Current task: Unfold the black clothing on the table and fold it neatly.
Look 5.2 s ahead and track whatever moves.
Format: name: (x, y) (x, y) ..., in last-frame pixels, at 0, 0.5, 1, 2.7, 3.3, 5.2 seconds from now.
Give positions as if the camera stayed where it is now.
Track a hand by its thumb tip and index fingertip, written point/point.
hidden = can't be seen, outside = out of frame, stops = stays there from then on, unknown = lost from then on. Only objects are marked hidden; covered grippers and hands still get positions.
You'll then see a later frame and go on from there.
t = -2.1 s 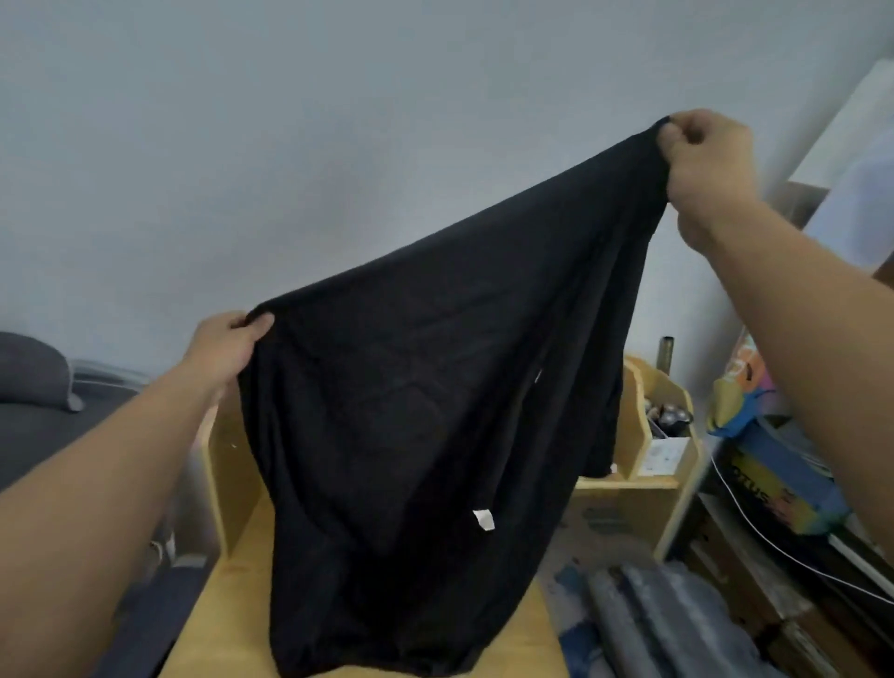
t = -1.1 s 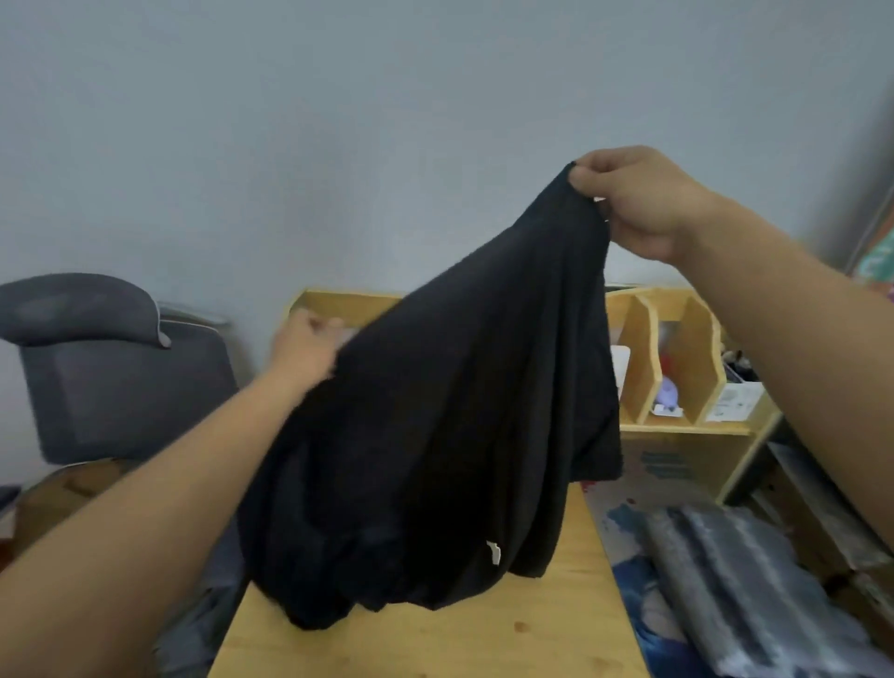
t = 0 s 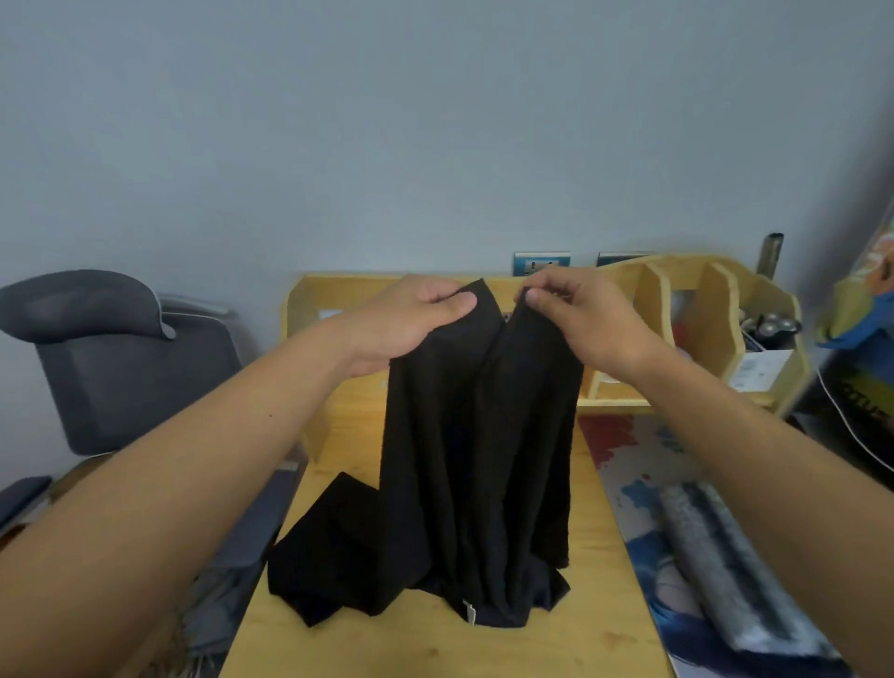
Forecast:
black cloth: (454, 496) (413, 513) (384, 482) (427, 536) (421, 536) (434, 556)
left hand: (467, 300)/(477, 325) outside (399, 76)/(418, 118) (231, 395)/(218, 389) (331, 531)/(326, 492) (73, 293)/(55, 283)
right hand: (530, 296)/(518, 308) (710, 71)/(678, 68) (390, 154)/(386, 109) (671, 400)/(678, 402) (506, 532)/(515, 526) (636, 191)/(635, 211)

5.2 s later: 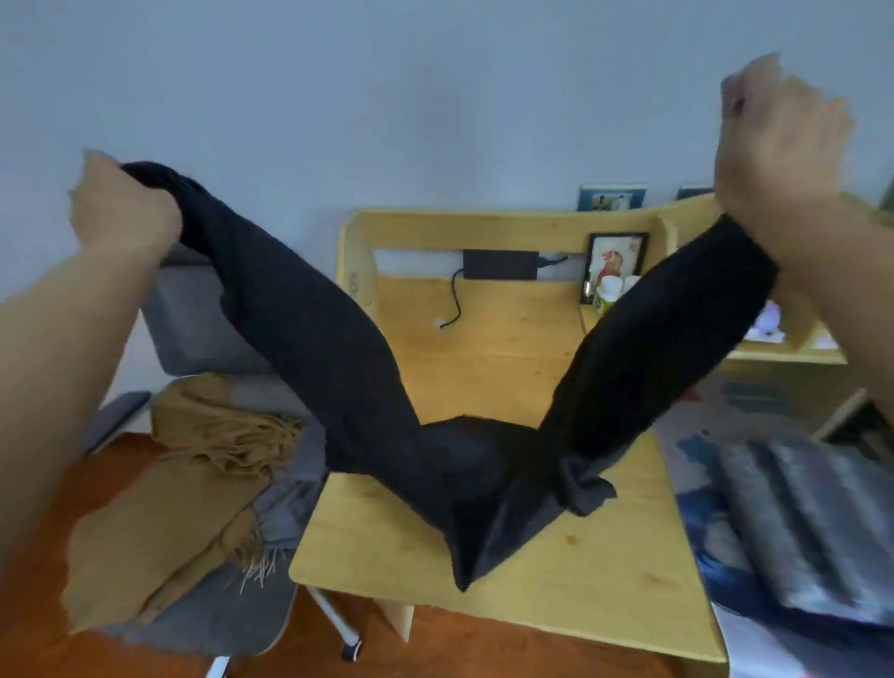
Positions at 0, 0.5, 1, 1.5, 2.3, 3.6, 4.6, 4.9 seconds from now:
black cloth: (482, 482) (489, 484) (496, 489) (502, 474) (511, 482) (740, 137) (575, 140) (575, 180)
left hand: (153, 221)/(138, 212) (353, 278)/(349, 281) (408, 508)/(415, 476) (488, 526)/(498, 495) (505, 534)/(511, 518) outside outside outside
right hand: (747, 89)/(740, 119) (779, 178)/(796, 181) (622, 460)/(616, 437) (520, 509)/(520, 492) (508, 527)/(505, 519) unknown

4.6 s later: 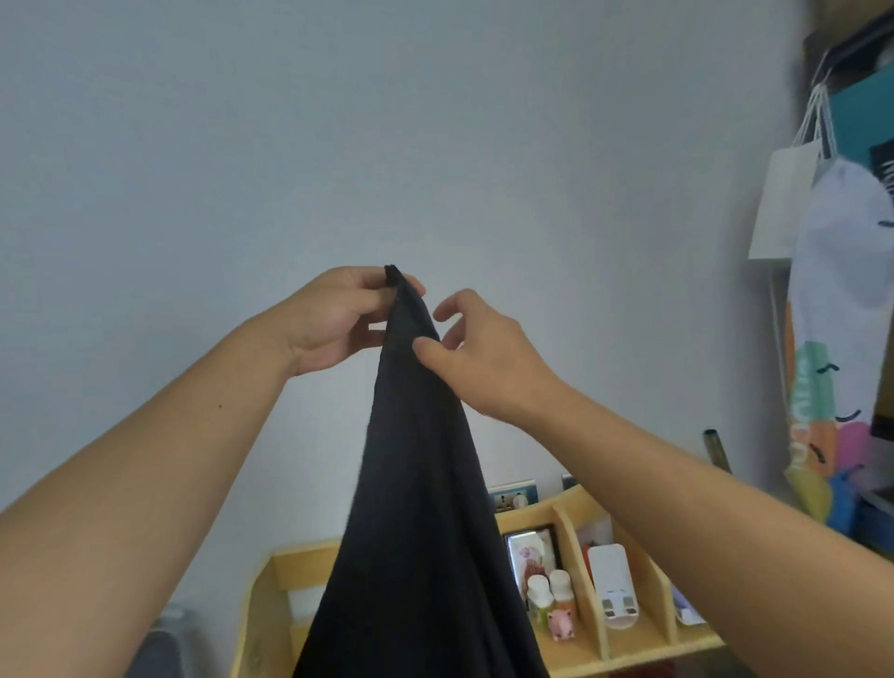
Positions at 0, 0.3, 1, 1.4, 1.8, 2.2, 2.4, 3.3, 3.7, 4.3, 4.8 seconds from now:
black cloth: (419, 559) (434, 577) (432, 610) (476, 623) (509, 580) (460, 582) (476, 586) (396, 480) (398, 523) (345, 534) (325, 456)
left hand: (409, 297)/(423, 298) (406, 300)/(424, 308) (378, 314)/(383, 322) (435, 306)/(440, 318) (425, 290)/(428, 300) (322, 304)/(329, 299) (288, 341)/(293, 337) (120, 173)/(134, 170) (113, 287)/(135, 285) (94, 329)/(116, 325) outside/(29, 274)
right hand: (417, 334)/(433, 316) (462, 390)/(445, 388) (496, 666)/(468, 609) (436, 376)/(472, 354) (532, 454)/(520, 455) (633, 530)/(630, 538) (650, 456)/(635, 459) (607, 271)/(606, 280) (538, 244)/(509, 238) (522, 312)/(488, 316) (495, 253)/(472, 241)

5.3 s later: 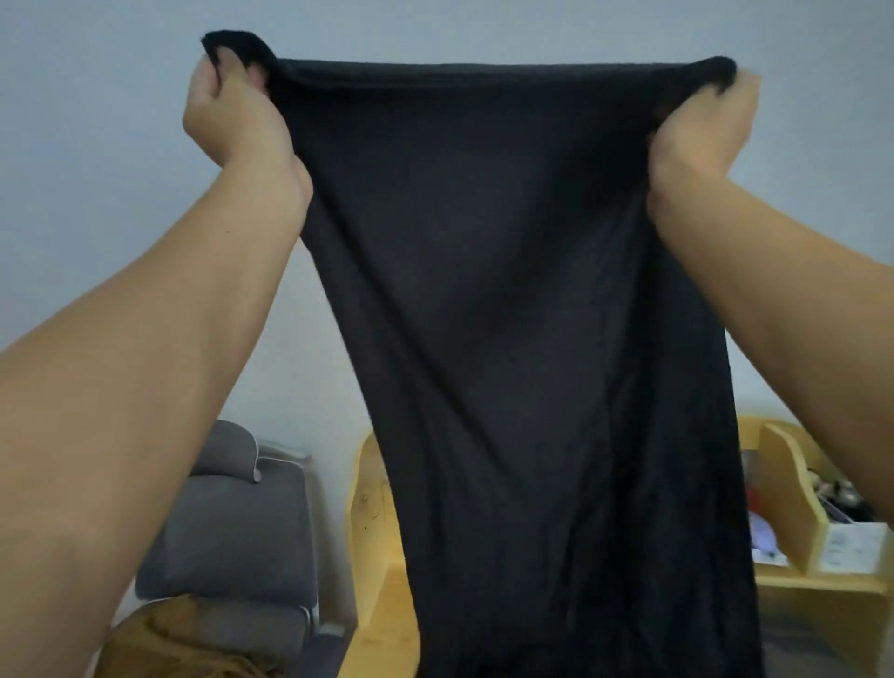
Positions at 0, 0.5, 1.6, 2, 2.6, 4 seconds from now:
black cloth: (524, 377) (464, 440) outside outside outside outside
left hand: (235, 63)/(249, 48) (322, 219)/(327, 224) outside outside outside outside
right hand: (723, 94)/(701, 96) (648, 238)/(627, 223) outside outside outside outside

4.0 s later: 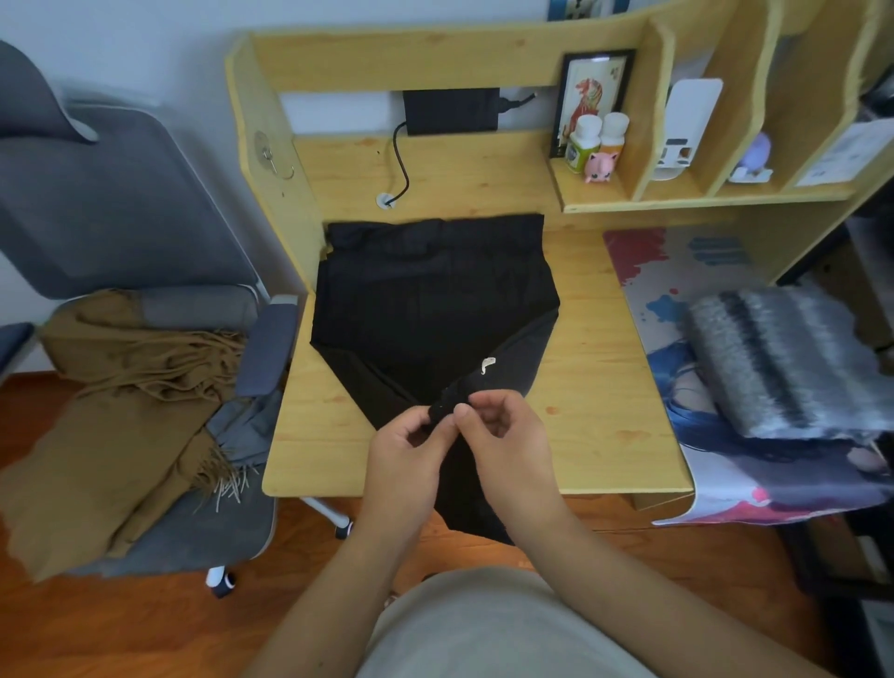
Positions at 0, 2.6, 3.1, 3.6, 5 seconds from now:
black cloth: (440, 343) (468, 407) (402, 482) hidden (471, 354)
left hand: (456, 414)/(469, 415) (304, 641)/(303, 613) (205, 613)/(233, 589) unknown
right hand: (459, 406)/(468, 396) (624, 515)/(609, 516) (609, 570)/(616, 541) unknown

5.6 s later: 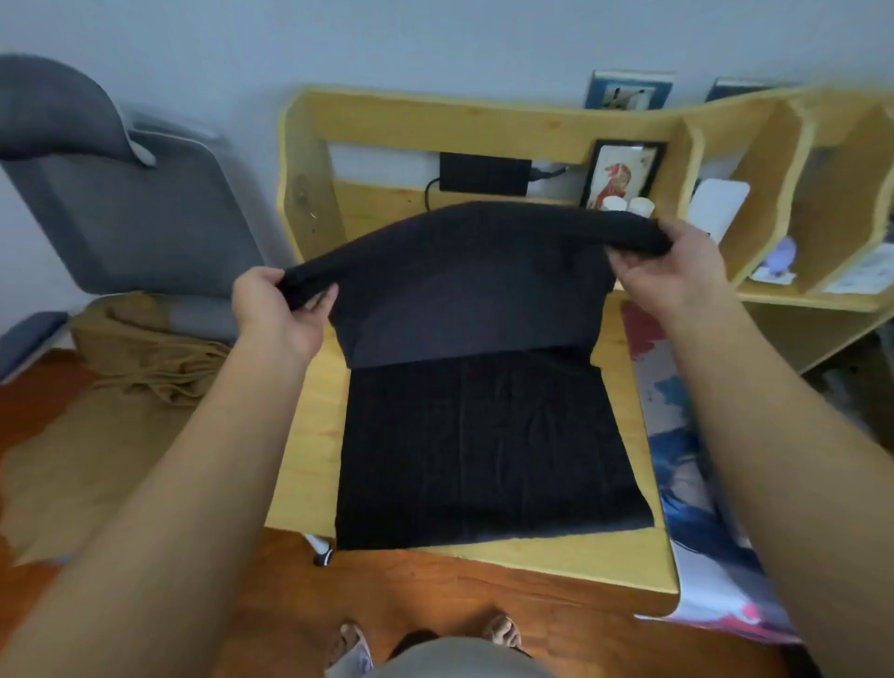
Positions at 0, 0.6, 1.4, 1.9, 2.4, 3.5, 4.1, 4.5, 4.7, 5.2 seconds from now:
black cloth: (478, 384) (477, 413) (458, 428) (437, 391) (441, 307) (451, 416) (439, 438) (460, 430) (455, 433) (445, 495)
left hand: (293, 280)/(304, 271) (353, 517)/(351, 525) (335, 530)/(335, 547) (264, 328)/(258, 338) (207, 99)/(197, 95) (320, 488)/(313, 495) (284, 448)/(293, 440) (355, 376)/(355, 379) (342, 411)/(337, 410) (317, 437)/(320, 449)
right hand: (649, 224)/(636, 226) (622, 482)/(619, 488) (605, 518)/(602, 521) (653, 369)/(657, 374) (714, 187)/(694, 189) (576, 517)/(579, 521) (607, 470)/(609, 470) (583, 420)/(589, 415) (571, 429)/(580, 422) (575, 457)/(575, 458)

